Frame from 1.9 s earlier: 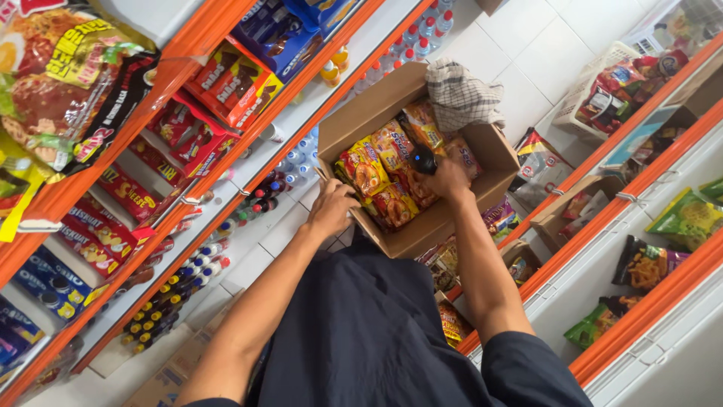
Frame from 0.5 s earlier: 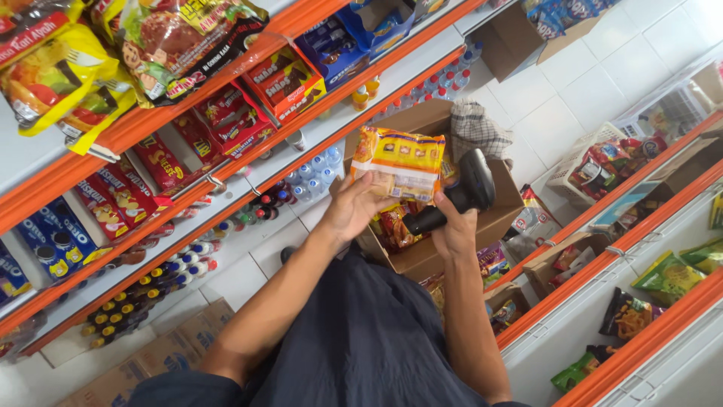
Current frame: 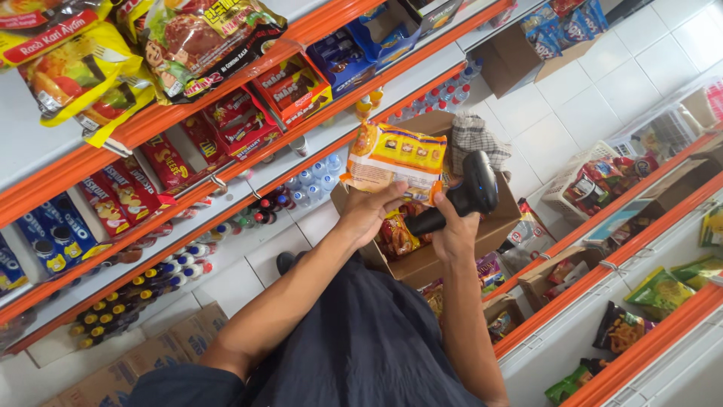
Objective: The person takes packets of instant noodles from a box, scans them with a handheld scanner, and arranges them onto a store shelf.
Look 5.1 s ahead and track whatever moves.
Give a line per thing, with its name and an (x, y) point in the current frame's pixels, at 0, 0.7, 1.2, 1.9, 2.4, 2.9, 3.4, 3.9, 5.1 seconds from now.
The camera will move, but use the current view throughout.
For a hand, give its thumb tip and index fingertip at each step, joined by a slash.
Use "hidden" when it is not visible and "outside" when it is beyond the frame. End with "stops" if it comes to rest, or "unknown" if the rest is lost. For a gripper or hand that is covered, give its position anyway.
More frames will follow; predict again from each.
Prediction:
black handheld barcode scanner: (478, 183) (473, 183) (417, 203) (411, 207) (463, 170) (469, 173) (448, 179) (417, 202) (157, 218)
orange Sedaap noodle packet: (395, 162) (393, 156) (374, 131) (373, 132) (390, 148) (395, 154) (375, 125) (374, 126) (94, 280)
left hand: (400, 186)/(399, 164) (400, 179)/(397, 157) (384, 156)/(382, 136) (382, 156)/(381, 138) (396, 174)/(397, 155) (399, 172)/(404, 163) (383, 145)/(388, 131) (381, 149)/(388, 134) (72, 328)/(49, 307)
right hand: (437, 194)/(455, 180) (437, 195)/(447, 184) (398, 219)/(396, 218) (391, 223)/(393, 224) (417, 188)/(435, 177) (427, 187)/(441, 170) (421, 195)/(422, 189) (395, 221)/(395, 217) (139, 264)/(116, 222)

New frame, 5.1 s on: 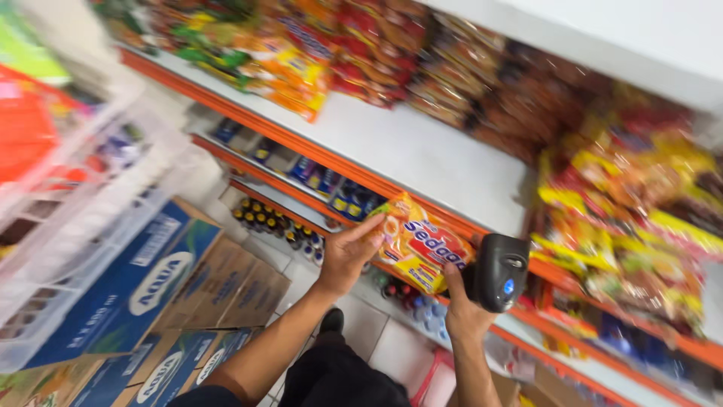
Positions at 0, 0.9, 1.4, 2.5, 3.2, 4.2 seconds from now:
black handheld barcode scanner: (499, 271) (314, 70) (288, 75) (398, 243) outside outside
orange Sedaap noodle packet: (421, 242) (269, 54) (265, 40) hidden hidden hidden
left hand: (379, 241)/(381, 217) (276, 80)/(259, 52) (278, 83)/(256, 51) (406, 248)/(409, 221) outside outside
right hand: (449, 267)/(478, 245) (300, 90)/(313, 61) (299, 93)/(297, 59) (398, 245)/(418, 225) outside outside

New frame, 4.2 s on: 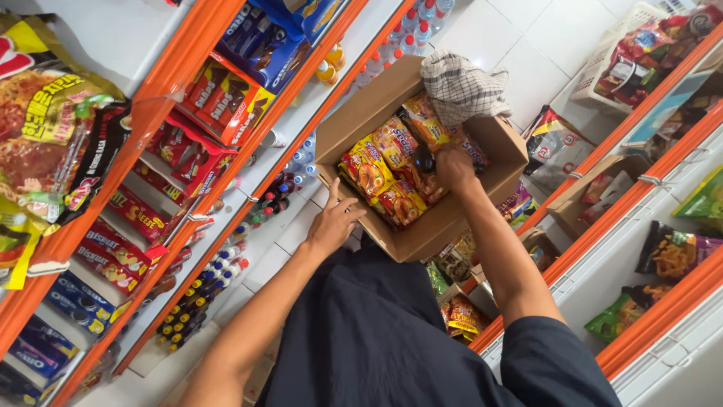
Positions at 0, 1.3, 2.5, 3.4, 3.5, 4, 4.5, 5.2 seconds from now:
black handheld barcode scanner: (425, 158) (381, 191) (278, 289) (275, 292) (277, 293) (281, 264) (183, 297) outside
orange Sedaap noodle packet: hidden (289, 203) (157, 328) (153, 299) (157, 298) (135, 373) outside outside
left hand: (353, 226)/(364, 214) (282, 210)/(282, 177) (207, 295)/(217, 271) (206, 277)/(208, 249) (207, 276)/(210, 247) (201, 317)/(156, 311) (123, 397)/outside outside
right hand: (444, 168)/(441, 162) (339, 217)/(356, 187) (242, 309)/(260, 278) (266, 316)/(272, 310) (268, 317)/(275, 313) (266, 291)/(261, 271) (178, 338)/(176, 303) outside

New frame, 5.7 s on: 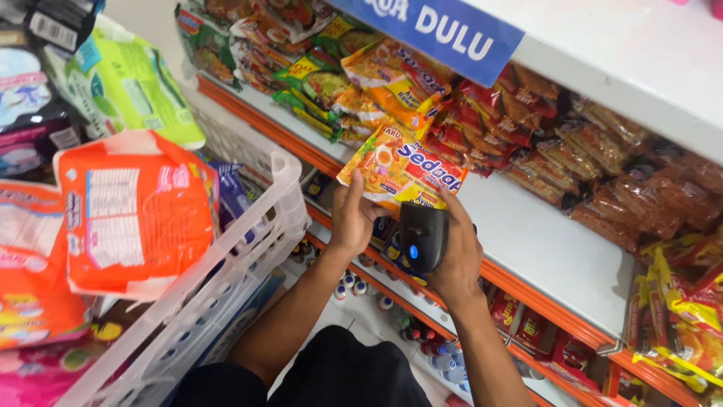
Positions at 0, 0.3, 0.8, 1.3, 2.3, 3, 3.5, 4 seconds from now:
black handheld barcode scanner: (423, 236) (433, 219) (445, 169) (438, 146) (420, 156) outside outside outside
orange Sedaap noodle packet: (404, 170) (415, 153) (429, 112) (410, 100) (411, 88) hidden hidden hidden
left hand: (356, 172)/(385, 169) (358, 175)/(385, 162) (416, 148)/(406, 126) (415, 148)/(413, 142) (425, 170)/(406, 150) outside outside outside
right hand: (422, 235)/(441, 204) (431, 218)/(452, 187) (440, 172)/(465, 148) (435, 150)/(458, 130) (436, 164)/(439, 139) outside outside outside

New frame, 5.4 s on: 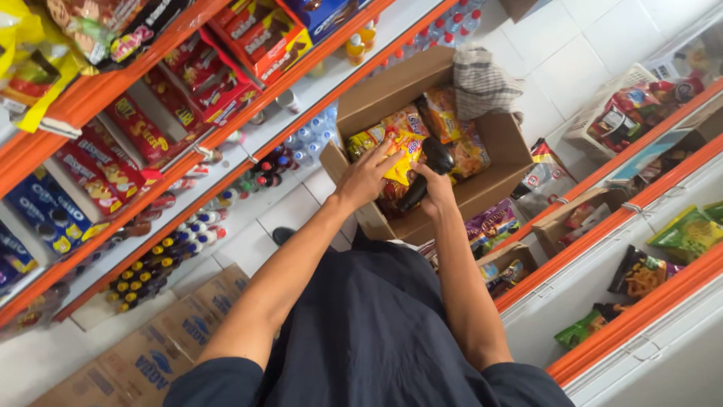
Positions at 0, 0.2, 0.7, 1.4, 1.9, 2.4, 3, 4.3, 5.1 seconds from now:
black handheld barcode scanner: (436, 156) (450, 158) (438, 151) (295, 136) (166, 168) (92, 195) (69, 248) outside outside
yellow and red Sedaap noodle packet: (398, 155) (400, 150) (367, 165) (215, 184) (70, 229) outside outside outside outside
left hand: (383, 179)/(402, 151) (386, 168)/(380, 143) (350, 177)/(339, 142) (175, 215)/(183, 182) (73, 267)/(82, 231) (21, 279)/(21, 252) outside outside outside
right hand: (413, 164)/(421, 158) (426, 167)/(430, 160) (412, 168)/(420, 141) (271, 176)/(275, 139) (164, 219)/(152, 181) (99, 248)/(89, 216) (74, 284)/(73, 267) outside outside

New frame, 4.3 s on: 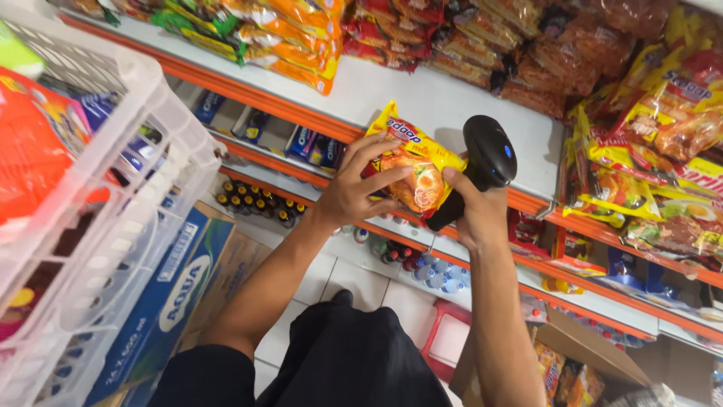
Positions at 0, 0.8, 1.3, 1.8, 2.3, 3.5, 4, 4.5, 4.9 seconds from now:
black handheld barcode scanner: (489, 151) (369, 115) (363, 127) (418, 201) (525, 347) (517, 373) (547, 377) (581, 399) outside
yellow and red Sedaap noodle packet: (411, 162) (354, 92) (367, 89) (368, 63) hidden hidden hidden hidden hidden
yellow and red Sedaap noodle packet: hidden hidden hidden hidden hidden (479, 368) (525, 374) (551, 346) (589, 355)
left hand: (403, 207)/(407, 168) (341, 135)/(320, 126) (345, 138)/(341, 127) (386, 155)/(387, 152) (505, 335)/(522, 325) (495, 369)/(506, 354) (515, 372)/(540, 368) (549, 350)/(545, 340) (583, 364)/(583, 352)
right hand: (447, 175)/(464, 154) (384, 129)/(385, 100) (369, 142)/(378, 103) (439, 207)/(444, 176) (508, 344)/(523, 350) (498, 372)/(512, 375) (537, 377)/(531, 371) (552, 385)/(565, 385) (591, 400)/(609, 404)

